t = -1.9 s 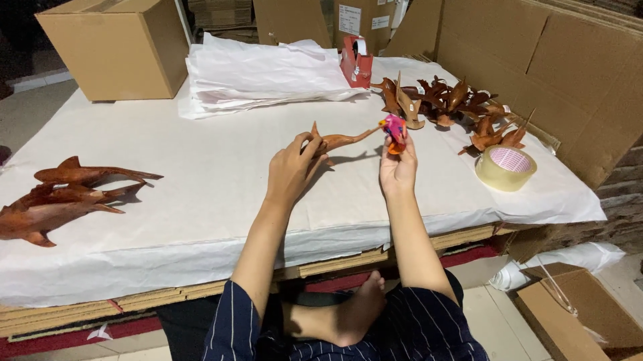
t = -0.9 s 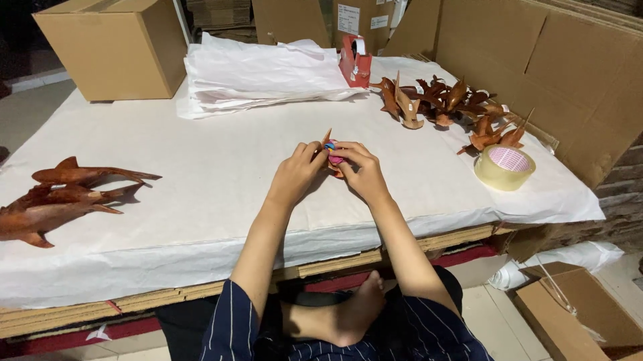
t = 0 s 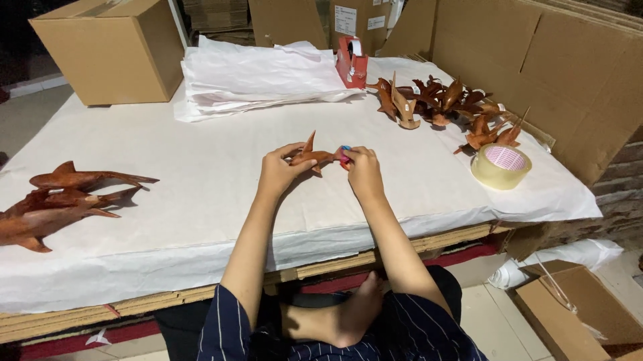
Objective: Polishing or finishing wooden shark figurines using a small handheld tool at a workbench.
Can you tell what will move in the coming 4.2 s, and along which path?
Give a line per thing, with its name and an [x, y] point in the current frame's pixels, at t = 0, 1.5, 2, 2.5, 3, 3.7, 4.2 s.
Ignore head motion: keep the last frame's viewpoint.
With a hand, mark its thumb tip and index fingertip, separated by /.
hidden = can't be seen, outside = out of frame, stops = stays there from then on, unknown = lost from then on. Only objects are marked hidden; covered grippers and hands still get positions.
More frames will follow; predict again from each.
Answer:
small pink multicolored cloth: [345, 155] [349, 152] [335, 157] [345, 152] [356, 154] stops
left hand: [318, 165]/[307, 144] [329, 175]/[328, 158] [327, 177]/[321, 161] [328, 177]/[320, 160] [325, 177]/[317, 159] [316, 169]/[307, 154] [316, 166]/[305, 152]
right hand: [351, 163]/[343, 152] [356, 158]/[342, 147] [344, 161]/[330, 160] [356, 157]/[341, 152] [361, 151]/[361, 144] [366, 157]/[360, 149] [362, 162]/[356, 159]

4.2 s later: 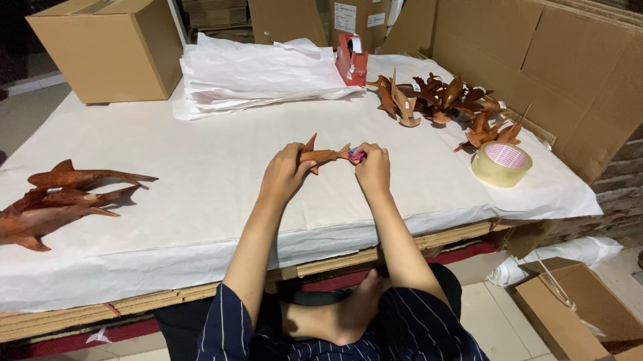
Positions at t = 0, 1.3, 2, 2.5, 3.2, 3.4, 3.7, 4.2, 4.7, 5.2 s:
wooden hammerhead shark figurine: [318, 156] [316, 157] [317, 161] [318, 158] [318, 157] [319, 158] [316, 157] [316, 155] [312, 148] [319, 141]
small pink multicolored cloth: [357, 155] [356, 155] [333, 153] [316, 163] [341, 154] [346, 154] [331, 166] [336, 165] [328, 154] [328, 154]
left hand: [315, 163]/[304, 149] [320, 177]/[309, 147] [320, 173]/[316, 151] [322, 171]/[316, 152] [320, 168]/[314, 147] [323, 168]/[313, 148] [319, 167]/[307, 149] [321, 164]/[307, 147] [318, 156]/[305, 146] [309, 143]/[303, 141]
right hand: [361, 159]/[355, 156] [366, 163]/[354, 154] [340, 160]/[328, 151] [326, 168]/[311, 168] [347, 161]/[338, 152] [352, 159]/[346, 151] [334, 166]/[326, 158] [341, 165]/[331, 158] [328, 161]/[324, 155] [333, 158]/[329, 153]

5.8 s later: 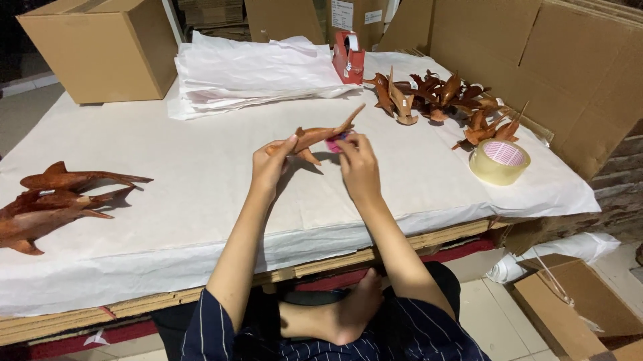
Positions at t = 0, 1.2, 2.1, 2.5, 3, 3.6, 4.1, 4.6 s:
wooden hammerhead shark figurine: [309, 137] [298, 141] [309, 154] [310, 162] [315, 160] [328, 171] stops
small pink multicolored cloth: [338, 142] [334, 144] [333, 156] [319, 165] [333, 176] [350, 147] [341, 151] [341, 160]
left hand: [296, 138]/[294, 144] [306, 147]/[294, 130] [315, 163]/[312, 143] [320, 171]/[317, 147] [321, 170]/[321, 147] [333, 191]/[331, 166] [328, 171]/[332, 160] [332, 191]/[328, 147]
right hand: [342, 150]/[337, 143] [341, 151]/[333, 142] [340, 154]/[333, 151] [324, 170]/[315, 163] [332, 169]/[325, 161] [354, 150]/[352, 144] [345, 159]/[342, 148] [338, 165]/[337, 157]

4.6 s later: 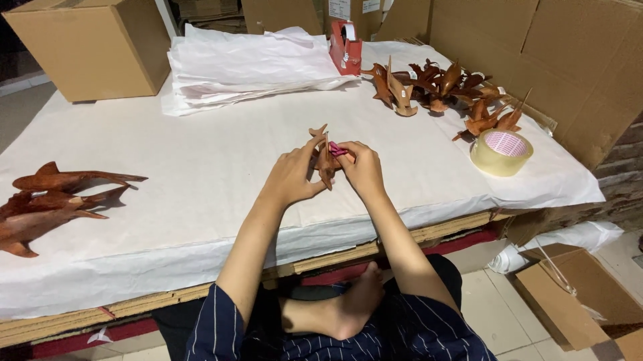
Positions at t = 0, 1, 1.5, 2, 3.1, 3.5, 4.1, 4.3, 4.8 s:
wooden hammerhead shark figurine: [325, 160] [316, 150] [315, 149] [315, 152] [312, 160] [319, 166] [306, 161] [313, 159] [300, 153]
small pink multicolored cloth: [339, 150] [342, 159] [332, 155] [331, 156] [316, 153] [354, 135] [320, 153] [323, 149] [319, 153]
left hand: [330, 182]/[325, 137] [319, 166]/[315, 140] [317, 165]/[314, 139] [318, 170]/[316, 144] [309, 151]/[317, 148] [313, 152]/[314, 167] [293, 137]/[308, 130] [298, 146]/[319, 146] [288, 135]/[293, 150]
right hand: [335, 156]/[334, 148] [350, 165]/[343, 163] [344, 162]/[332, 156] [336, 159]/[325, 155] [319, 156]/[314, 148] [352, 138]/[356, 131] [318, 161]/[313, 148] [322, 155]/[318, 143] [315, 163]/[311, 151]

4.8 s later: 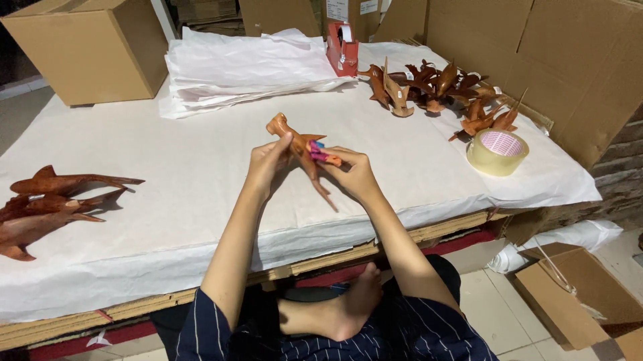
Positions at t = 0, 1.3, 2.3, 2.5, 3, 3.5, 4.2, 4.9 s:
wooden hammerhead shark figurine: [302, 153] [297, 169] [312, 155] [297, 133] [299, 129] [319, 141] [314, 145] [317, 155]
small pink multicolored cloth: [321, 153] [317, 170] [330, 158] [338, 157] [345, 144] [332, 155] [324, 162] [337, 155]
left hand: [290, 136]/[294, 151] [293, 137]/[294, 167] [315, 166]/[308, 138] [306, 146]/[287, 123] [297, 144]/[295, 124] [318, 154]/[320, 137] [307, 146]/[312, 135] [321, 159]/[323, 159]
right hand: [317, 163]/[314, 152] [309, 172]/[322, 173] [319, 159]/[314, 142] [330, 159]/[325, 135] [336, 144]/[341, 130] [323, 159]/[328, 150] [332, 164]/[314, 159] [339, 153]/[328, 149]

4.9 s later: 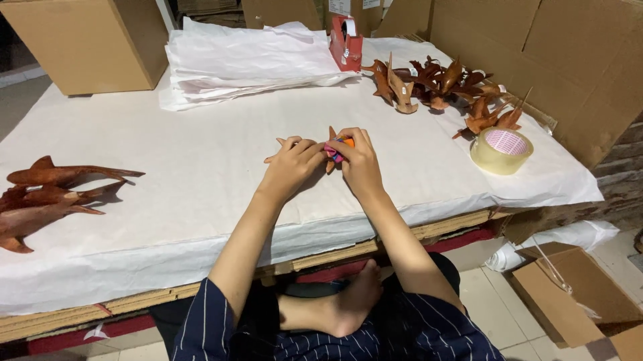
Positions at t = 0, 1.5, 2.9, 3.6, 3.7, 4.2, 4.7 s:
wooden hammerhead shark figurine: [318, 150] [325, 144] [329, 146] [324, 146] [319, 143] [98, 118] [13, 125]
small pink multicolored cloth: [338, 150] [347, 139] [364, 131] [358, 141] [358, 144] [343, 149] [333, 154]
left hand: [322, 155]/[324, 155] [315, 147]/[323, 136] [328, 158]/[320, 141] [323, 158]/[313, 141] [320, 157]/[310, 138] [106, 112]/[54, 99] [38, 124]/[6, 116]
right hand: [340, 149]/[329, 145] [346, 136]/[348, 127] [348, 131]/[359, 118] [355, 129]/[361, 124] [359, 128]/[362, 128] [341, 133]/[345, 133] [331, 139]/[333, 141]

